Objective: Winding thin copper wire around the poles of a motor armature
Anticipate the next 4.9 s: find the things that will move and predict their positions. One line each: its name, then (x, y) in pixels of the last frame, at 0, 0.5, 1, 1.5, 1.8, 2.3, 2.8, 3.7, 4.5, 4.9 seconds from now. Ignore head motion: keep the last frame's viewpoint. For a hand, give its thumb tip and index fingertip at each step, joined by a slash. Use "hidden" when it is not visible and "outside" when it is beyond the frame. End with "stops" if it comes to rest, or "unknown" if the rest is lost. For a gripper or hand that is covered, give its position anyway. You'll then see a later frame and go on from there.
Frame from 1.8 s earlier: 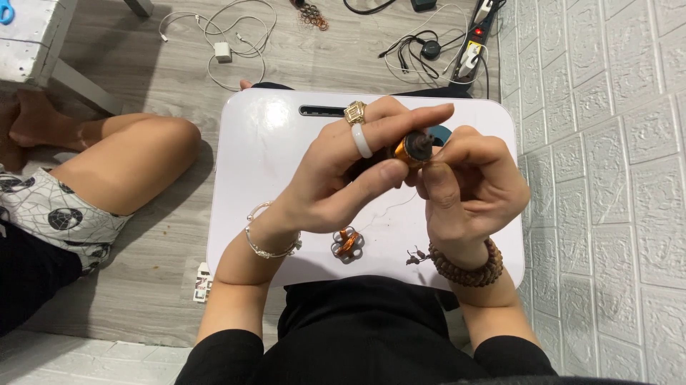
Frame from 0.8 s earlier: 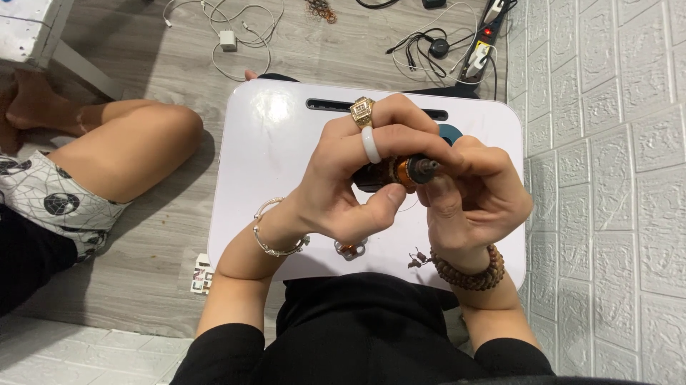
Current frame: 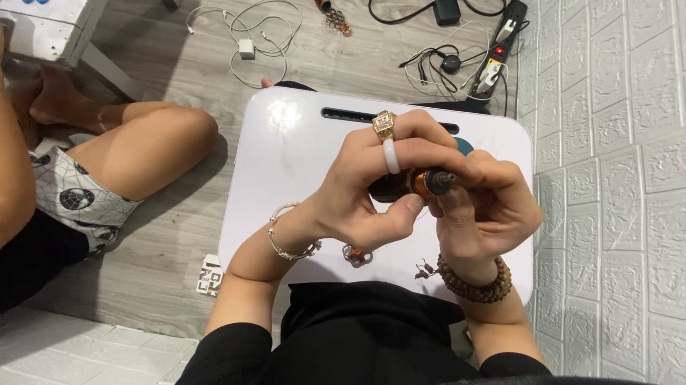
copper-wound motor armature: (416, 183) (414, 173) (437, 161) (415, 171) (409, 177) (413, 179) (412, 153) (406, 129) (376, 114) (370, 114)
thin copper wire strand: (418, 214) (415, 214) (420, 213) (421, 214) (420, 216) (421, 218) (417, 206) hidden (386, 195) (389, 190)
left hand: (407, 213)/(463, 174) (407, 201)/(462, 161) (434, 180)/(473, 136) (417, 197)/(457, 163) (412, 205)/(447, 173) (415, 206)/(453, 172) (412, 175)/(449, 134) (411, 146)/(421, 108) (392, 133)/(396, 97) (385, 132)/(386, 91)
right hand: (450, 195)/(460, 180) (445, 181)/(455, 168) (460, 174)/(470, 162) (443, 187)/(455, 181) (435, 192)/(448, 185) (442, 196)/(452, 187) (431, 169)/(437, 154) (411, 139)/(402, 119) (391, 150)/(391, 136) (400, 146)/(387, 115)

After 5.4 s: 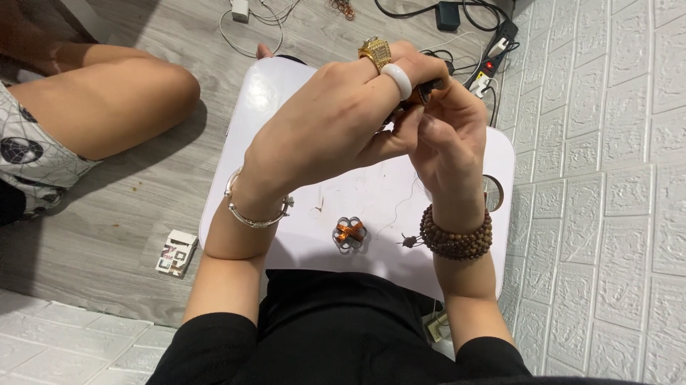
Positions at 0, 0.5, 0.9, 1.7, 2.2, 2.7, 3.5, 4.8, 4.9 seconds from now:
copper-wound motor armature: (416, 98) (426, 106) (429, 109) (413, 96) (404, 96) (392, 95) (361, 89) (273, 87) (278, 79)
metal ring cluster wrapped with copper wire: (349, 234) (349, 234) (349, 234) (343, 219) (347, 204) (352, 202) (339, 189) stops
thin copper wire strand: (411, 192) (410, 196) (394, 185) hidden hidden hidden hidden hidden (333, 160)
left hand: (423, 129)/(435, 72) (424, 129)/(438, 81) (427, 133)/(446, 85) (418, 123)/(431, 68) (408, 108)/(427, 67) (412, 112)/(419, 67) (383, 100)/(392, 56) (308, 91)/(316, 48) (311, 86)/(319, 40)
right hand: (422, 122)/(414, 88) (428, 120)/(410, 88) (420, 112)/(410, 104) (396, 102)/(381, 93) (378, 116)/(368, 110) (387, 158)/(382, 153) (350, 150)/(347, 148) (344, 168)/(340, 161) (355, 156)/(351, 127)

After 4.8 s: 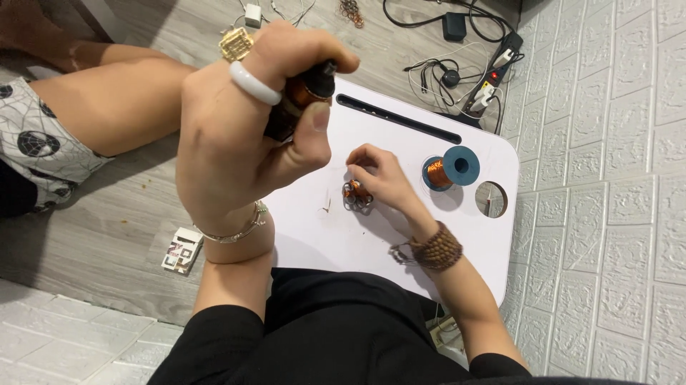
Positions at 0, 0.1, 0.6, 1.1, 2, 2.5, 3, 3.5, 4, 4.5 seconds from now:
copper-wound motor armature: (300, 94) (305, 86) (343, 85) (357, 89) (382, 102) (384, 110) (388, 118) (373, 113) (329, 108) (295, 113)
metal ring cluster wrapped with copper wire: (357, 194) (357, 194) (357, 194) (357, 194) (358, 188) (364, 189) (367, 191) (381, 169) (372, 159) (376, 161)
thin copper wire strand: hidden (342, 164) hidden hidden hidden hidden hidden hidden hidden (341, 130)
left hand: (333, 99)/(346, 59) (335, 94)/(349, 51) (368, 97)/(383, 51) (379, 107)/(389, 53) (403, 123)/(414, 73) (400, 127)/(417, 82) (425, 150)/(423, 88) (419, 140)/(410, 87) (363, 107)/(376, 69) (341, 113)/(341, 71)
right hand: (351, 172)/(348, 165) (364, 161)/(361, 132) (360, 131)/(357, 101) (378, 122)/(368, 87) (395, 108)/(378, 81) (397, 112)/(382, 104) (408, 127)/(400, 127) (401, 129)/(397, 131) (388, 130)/(385, 134) (383, 138)/(379, 141)

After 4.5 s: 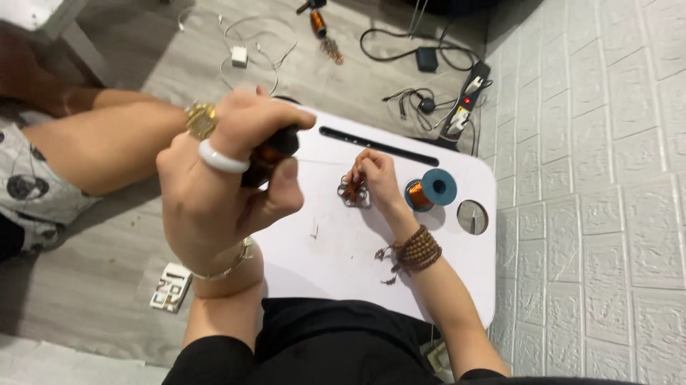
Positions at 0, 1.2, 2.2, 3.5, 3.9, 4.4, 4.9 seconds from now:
copper-wound motor armature: (269, 153) (236, 143) (235, 134) (357, 161) (352, 162) (329, 169) (320, 184)
thin copper wire strand: (322, 163) (305, 163) hidden hidden hidden hidden hidden
left hand: (309, 150)/(305, 119) (275, 139)/(267, 103) (277, 135)/(271, 92) (384, 191)/(383, 139) (367, 179)/(378, 134) (344, 170)/(365, 143) (338, 201)/(358, 156)
right hand: (362, 168)/(358, 170) (358, 171)/(355, 179) (373, 158)/(366, 141) (367, 137)/(360, 133) (350, 134)/(349, 134) (345, 150)/(341, 147) (347, 154)/(343, 154)

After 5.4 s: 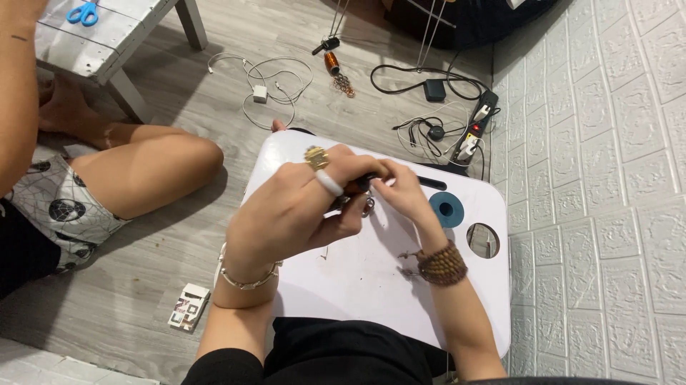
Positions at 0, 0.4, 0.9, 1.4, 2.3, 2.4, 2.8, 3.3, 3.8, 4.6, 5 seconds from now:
copper-wound motor armature: (355, 187) (399, 186) (414, 180) (414, 194) (410, 189) (410, 190) (413, 189) (410, 187) (409, 190) (424, 195) (428, 196)
left hand: (367, 203)/(381, 167) (403, 195)/(423, 162) (419, 193)/(440, 167) (419, 181)/(443, 178) (412, 208)/(455, 175) (414, 212)/(454, 177) (418, 212)/(455, 176) (424, 208)/(457, 174) (425, 212)/(456, 173) (430, 221)/(455, 181) (431, 222)/(455, 184)
right hand: (375, 185)/(371, 167) (401, 194)/(388, 158) (420, 198)/(424, 185) (425, 199)/(434, 189) (428, 204)/(436, 197) (431, 206)/(437, 200) (441, 208)/(447, 202) (448, 203)/(455, 202) (446, 203)/(453, 201) stops

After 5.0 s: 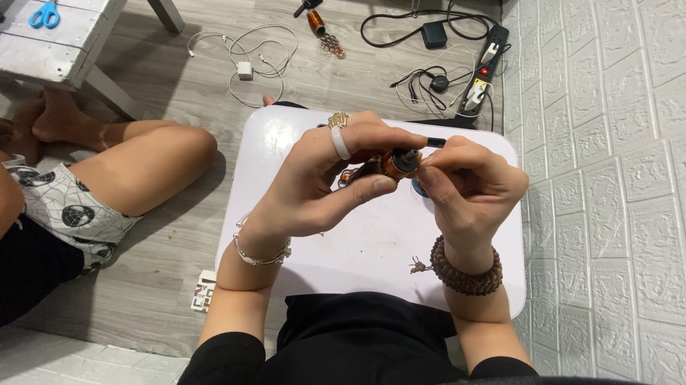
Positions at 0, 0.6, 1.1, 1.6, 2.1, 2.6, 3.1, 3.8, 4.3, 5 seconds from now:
copper-wound motor armature: (390, 166) (392, 167) (386, 166) (390, 174) (398, 170) (404, 166) (401, 164) (396, 160) (392, 156) (394, 161)
left hand: (399, 193)/(418, 147) (397, 190)/(422, 155) (394, 185)/(419, 152) (392, 193)/(422, 163) (396, 181)/(409, 144) (418, 193)/(423, 147) (407, 186)/(416, 140) (407, 183)/(412, 140) (407, 179)/(409, 136) (404, 184)/(410, 144)
right hand: (422, 174)/(429, 164) (414, 174)/(426, 167) (417, 175)/(428, 169) (418, 184)/(426, 171) (418, 186)/(429, 167) (434, 171)/(441, 169) stops

